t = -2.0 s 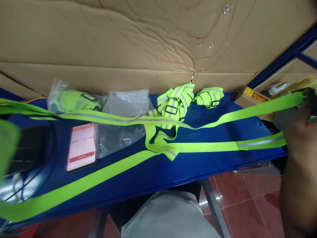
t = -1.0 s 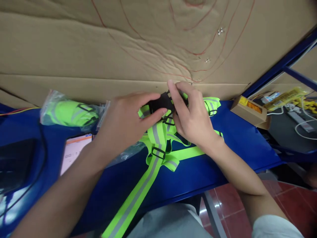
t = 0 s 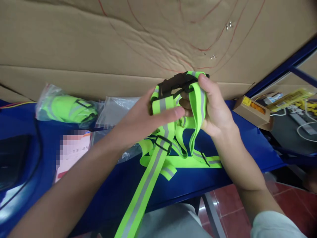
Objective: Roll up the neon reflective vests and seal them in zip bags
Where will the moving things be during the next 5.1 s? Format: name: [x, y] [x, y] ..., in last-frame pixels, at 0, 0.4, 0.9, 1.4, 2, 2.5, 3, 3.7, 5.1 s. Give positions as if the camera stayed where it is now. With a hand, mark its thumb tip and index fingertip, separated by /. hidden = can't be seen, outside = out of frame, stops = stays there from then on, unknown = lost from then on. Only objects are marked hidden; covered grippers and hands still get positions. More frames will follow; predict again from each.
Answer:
neon reflective strap vest: [171, 126] [165, 130] [171, 116] [170, 136] [171, 129] [170, 141] [179, 125] [162, 139] [165, 128]
left hand: [188, 110]/[178, 86] [173, 98]/[171, 106] [187, 114]/[184, 107] unknown
right hand: [191, 71]/[188, 92] [185, 86]/[178, 102] [186, 83]/[168, 90] [181, 107]/[180, 111] [185, 97]/[189, 107] [170, 129]/[169, 119] [178, 104]/[183, 114] unknown

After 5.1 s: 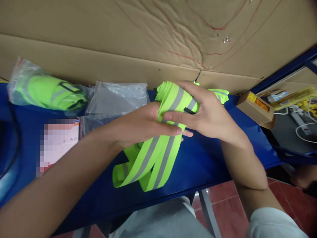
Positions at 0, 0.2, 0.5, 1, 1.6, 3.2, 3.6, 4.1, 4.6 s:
neon reflective strap vest: [168, 122] [174, 116] [182, 112] [171, 117] [197, 95] [185, 82] [201, 76] [209, 71] [214, 69]
left hand: [186, 134]/[193, 129] [190, 143]/[198, 137] [186, 142]/[189, 147] [187, 138]/[192, 138] [192, 112]/[195, 110] unknown
right hand: [165, 116]/[163, 92] [172, 101]/[175, 84] [190, 89]/[183, 95] unknown

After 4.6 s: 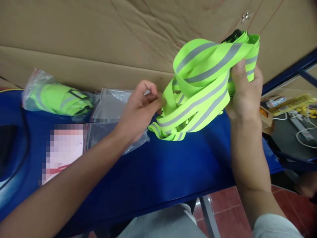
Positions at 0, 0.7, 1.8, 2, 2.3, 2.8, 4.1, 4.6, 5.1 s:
neon reflective strap vest: [211, 79] [211, 79] [207, 93] [207, 97] [205, 98] [201, 96] [222, 92] [189, 119] [177, 119]
left hand: [170, 101]/[155, 96] [168, 101]/[161, 94] [165, 138]/[176, 110] [185, 108]/[187, 89] [189, 106]/[183, 97] [187, 132]/[189, 121] [180, 146]/[192, 98] [207, 157]/[201, 156] [191, 141]/[188, 144]
right hand: [234, 61]/[228, 56] [241, 64]/[234, 52] [219, 84]/[217, 79] [213, 89]/[211, 79] [207, 91]/[209, 79] [207, 82]/[203, 77] [233, 73]/[226, 73] [186, 108]/[178, 94] [176, 93]/[173, 94]

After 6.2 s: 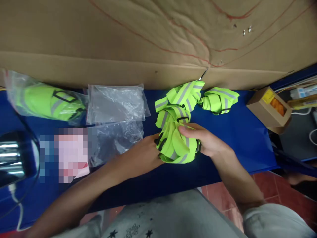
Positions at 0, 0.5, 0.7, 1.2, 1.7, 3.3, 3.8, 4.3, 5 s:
neon reflective strap vest: [177, 142] [177, 163] [167, 163] [147, 191] [120, 209] [50, 219] [107, 199] [124, 191] [137, 181]
clear zip bag: [115, 141] [115, 141] [115, 141] [115, 141] [115, 141] [127, 139] [110, 150] [123, 141] [144, 141]
left hand: [170, 151]/[173, 158] [179, 170]/[185, 141] [173, 175]/[164, 146] [154, 223]/[144, 171] outside/[125, 187] [40, 227]/[33, 200] [106, 203]/[102, 175] [128, 194]/[109, 164] [146, 189]/[138, 160]
right hand: [179, 125]/[167, 131] [182, 152]/[179, 144] [167, 178]/[168, 144] [135, 212]/[143, 184] [124, 209]/[134, 195] [109, 157]/[113, 154] [118, 179]/[115, 179] [138, 176]/[130, 181] [152, 180]/[147, 181]

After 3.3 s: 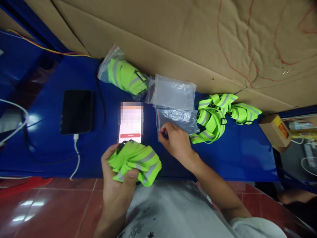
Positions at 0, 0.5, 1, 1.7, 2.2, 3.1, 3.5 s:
neon reflective strap vest: [135, 162] [170, 161] [180, 159] [189, 154] [190, 144] [196, 151] [192, 151]
clear zip bag: [177, 122] [177, 123] [190, 118] [201, 123] [207, 122] stops
left hand: [135, 163]/[118, 145] [171, 162]/[164, 142] [186, 160]/[165, 136] [198, 161]/[186, 139] [198, 148]/[186, 139] [207, 164]/[187, 126] [204, 162]/[192, 142]
right hand: [160, 133]/[162, 131] [182, 146]/[179, 146] [196, 148]/[193, 149] [205, 154]/[201, 154] [205, 151]/[199, 151] [212, 149]/[208, 143] [211, 147]/[204, 144]

